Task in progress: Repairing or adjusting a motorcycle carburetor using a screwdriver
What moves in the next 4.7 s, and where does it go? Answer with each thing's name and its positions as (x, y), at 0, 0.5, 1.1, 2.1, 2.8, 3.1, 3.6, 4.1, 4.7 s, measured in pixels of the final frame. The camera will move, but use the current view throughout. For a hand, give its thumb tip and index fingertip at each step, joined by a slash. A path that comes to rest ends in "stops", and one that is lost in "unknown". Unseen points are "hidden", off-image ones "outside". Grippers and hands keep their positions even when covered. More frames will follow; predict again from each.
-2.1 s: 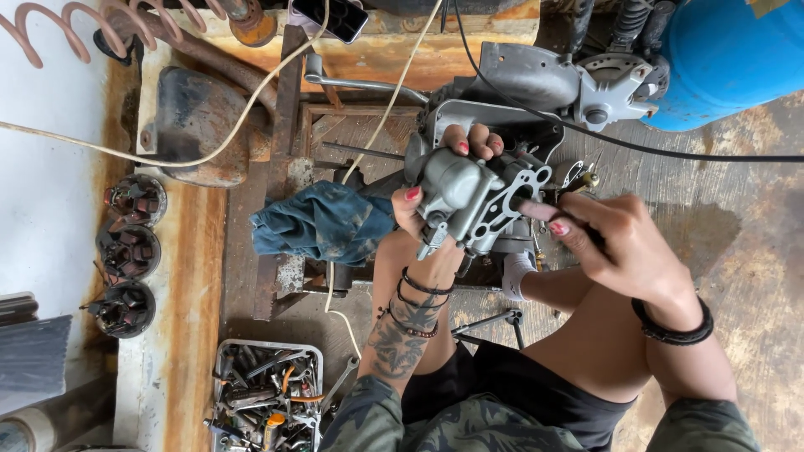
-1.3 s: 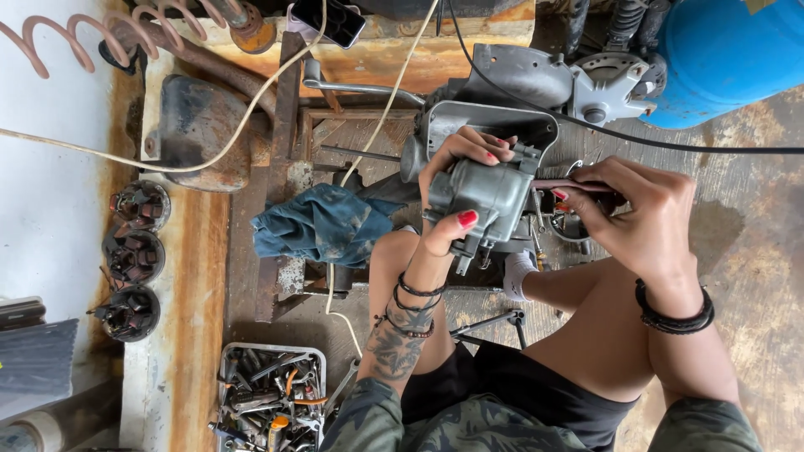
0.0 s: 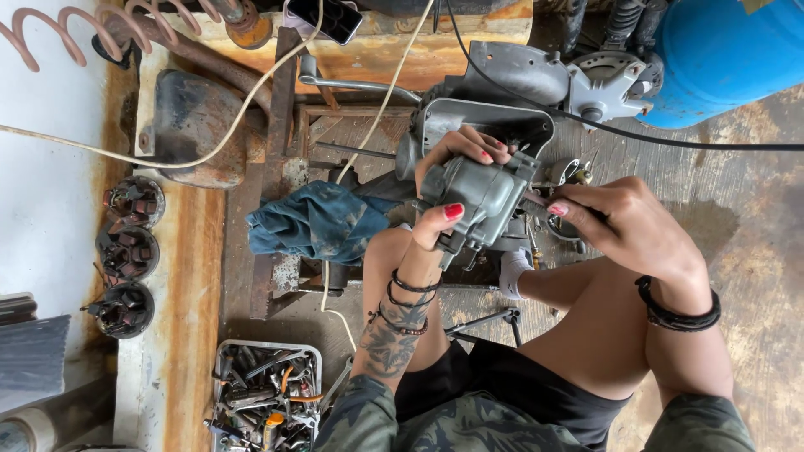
grey metal carburetor: (480, 201) (468, 192) (471, 194) (466, 189) (467, 190) (468, 189) (465, 189) (469, 191) (472, 193)
small pinkish-brown cleaning brush: (557, 206) (529, 222) (539, 219) (539, 224) (543, 216) (541, 219) (543, 215) (552, 207) (557, 200)
left hand: (458, 207)/(485, 163) (419, 189)/(453, 151) (425, 190)/(457, 154) (417, 185)/(451, 146) (419, 184)/(451, 147) (420, 183)/(452, 145) (418, 185)/(450, 145) (423, 187)/(455, 150) (426, 189)/(456, 151)
right hand: (555, 211)/(560, 219) (522, 229)/(541, 236) (534, 225)/(552, 237) (532, 232)/(541, 245) (538, 221)/(554, 232) (533, 228)/(548, 241) (536, 221)/(562, 235) (541, 215)/(562, 233) (549, 202)/(557, 213)

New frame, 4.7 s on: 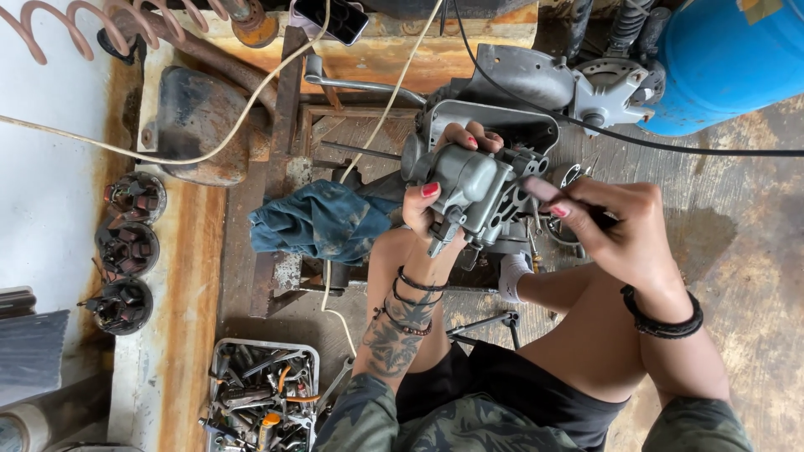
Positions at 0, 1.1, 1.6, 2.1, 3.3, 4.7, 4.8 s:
small pinkish-brown cleaning brush: (564, 202) (538, 225) (555, 211) (549, 216) (539, 215) stops
right hand: (556, 204)/(563, 215) (528, 231)/(546, 240) (545, 214)/(560, 232) (540, 222)/(569, 238) (532, 222)/(562, 238) (539, 215)/(560, 228) (534, 216)/(557, 233)

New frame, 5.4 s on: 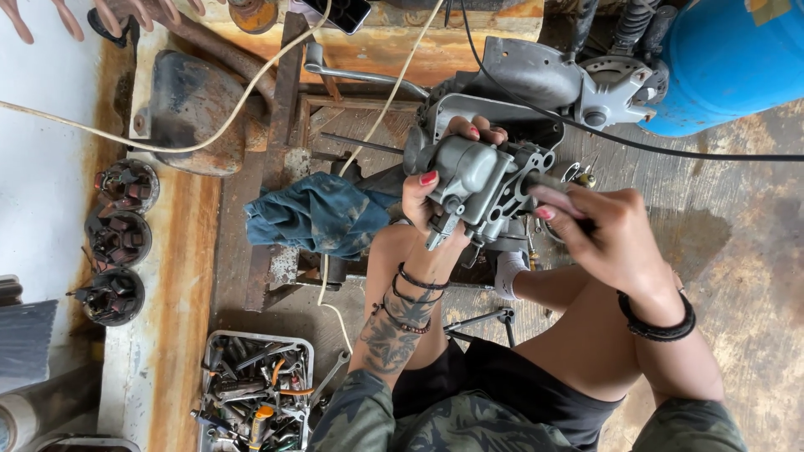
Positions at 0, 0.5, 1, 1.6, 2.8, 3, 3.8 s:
grey metal carburetor: (484, 185) (482, 185) (482, 185) (482, 185) (482, 182) (489, 182) (536, 161)
small pinkish-brown cleaning brush: (563, 203) (546, 221) (559, 212) (554, 220) (597, 186) hidden hidden
left hand: (430, 184)/(470, 146) (427, 182)/(467, 144) (427, 185)/(467, 144) (431, 178)/(467, 139) (426, 171)/(466, 135) (429, 168)/(474, 136) (445, 157)/(483, 214)
right hand: (513, 222)/(536, 238) (521, 225)/(534, 230) (533, 217)/(544, 223) (552, 215)/(537, 207) (596, 189)/(595, 178) (531, 264)/(563, 200) (553, 223)/(576, 151)

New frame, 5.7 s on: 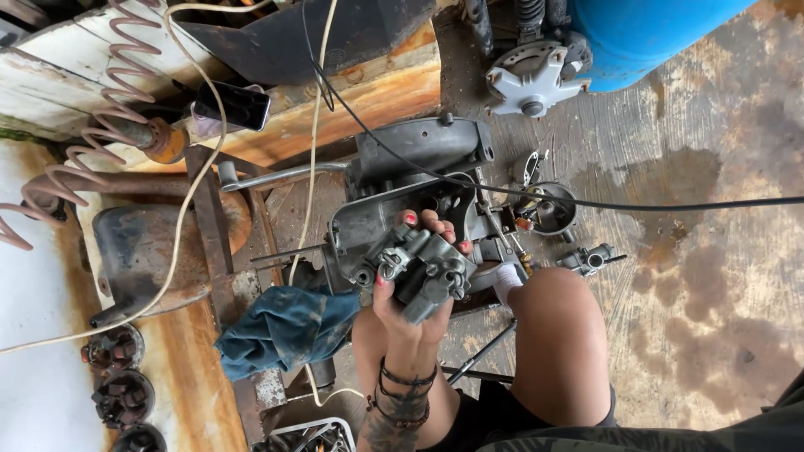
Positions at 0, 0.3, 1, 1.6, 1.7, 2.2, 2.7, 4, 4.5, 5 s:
grey metal carburetor: (418, 267) (420, 259) (420, 289) (432, 344) (440, 339) (441, 321) (450, 316) (445, 313) (453, 308) (459, 305)
small pinkish-brown cleaning brush: hidden hidden (565, 356) (522, 427) (537, 412) (524, 394) (636, 290) (595, 288) (589, 291) (598, 291)
left hand: (378, 283)/(409, 228) (380, 267)/(409, 213) (387, 312)/(396, 242) (401, 363)/(415, 302) (387, 351)/(415, 299) (385, 316)/(429, 277) (395, 311)/(442, 281) (396, 329)/(429, 275) (407, 323)/(439, 274) (420, 325)/(442, 271)

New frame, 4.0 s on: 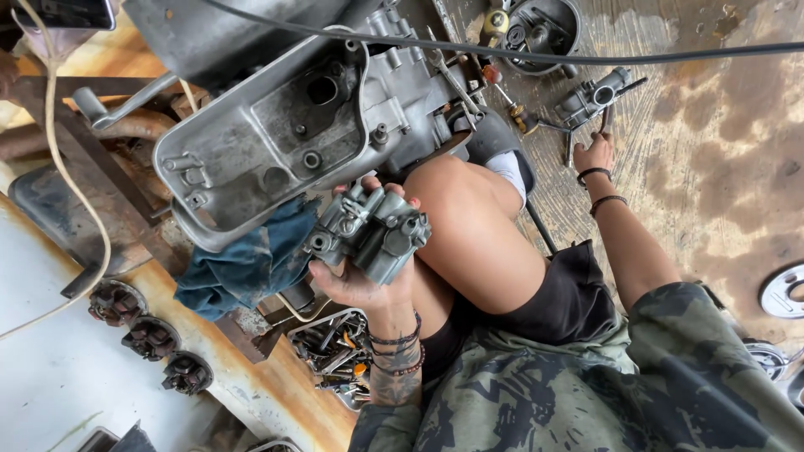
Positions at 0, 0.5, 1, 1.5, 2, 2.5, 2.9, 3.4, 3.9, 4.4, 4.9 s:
grey metal carburetor: (369, 232) (370, 230) (373, 226) (382, 207) (385, 213) (385, 212) (384, 207) (383, 212) (377, 252) (373, 334) (389, 321)
small pinkish-brown cleaning brush: (604, 127) (598, 130) (606, 132) (620, 116) stops
small dark metal carburetor fitting: hidden hidden hidden hidden hidden hidden hidden (583, 39) (563, 56) (532, 153) (454, 277)
left hand: (308, 269)/(338, 189) (308, 265)/(342, 189) (321, 267)/(343, 186) (330, 245)/(354, 172) (336, 244)/(360, 167) (344, 249)/(357, 168) (349, 254)/(353, 168) (339, 250)/(359, 174) (326, 277)/(364, 204) (346, 331)/(373, 283) (370, 310)/(374, 278)
right hand: (579, 144)/(590, 134) (575, 147)/(585, 139) (568, 138)/(568, 136) (542, 86)/(541, 81) (562, 56)/(555, 44) (568, 52)/(564, 39) (568, 43)/(567, 34) (573, 36)/(575, 26) (568, 35)/(571, 27) (544, 161)/(550, 124) (467, 293)/(467, 262)

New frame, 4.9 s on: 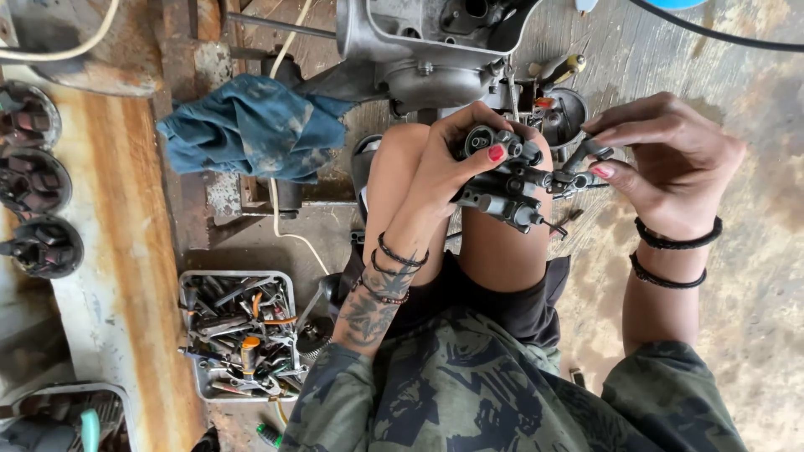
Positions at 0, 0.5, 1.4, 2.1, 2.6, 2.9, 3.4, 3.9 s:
small dark metal carburetor fitting: (583, 154) (564, 154) (544, 148) (537, 146) (541, 142) (529, 140) stops
left hand: (508, 147)/(506, 135) (513, 140)/(510, 134) (490, 113)/(501, 107) (492, 113)/(501, 103) (486, 130)/(503, 117) (528, 157)/(526, 125) (527, 156)/(528, 115) (521, 148)/(528, 129)
right hand: (591, 169)/(604, 142) (568, 160)/(575, 145) (546, 156)/(551, 148) (555, 154)/(554, 157) (545, 147)/(566, 135) (538, 140)/(554, 133) (536, 145)/(554, 132) (538, 155)/(554, 130)

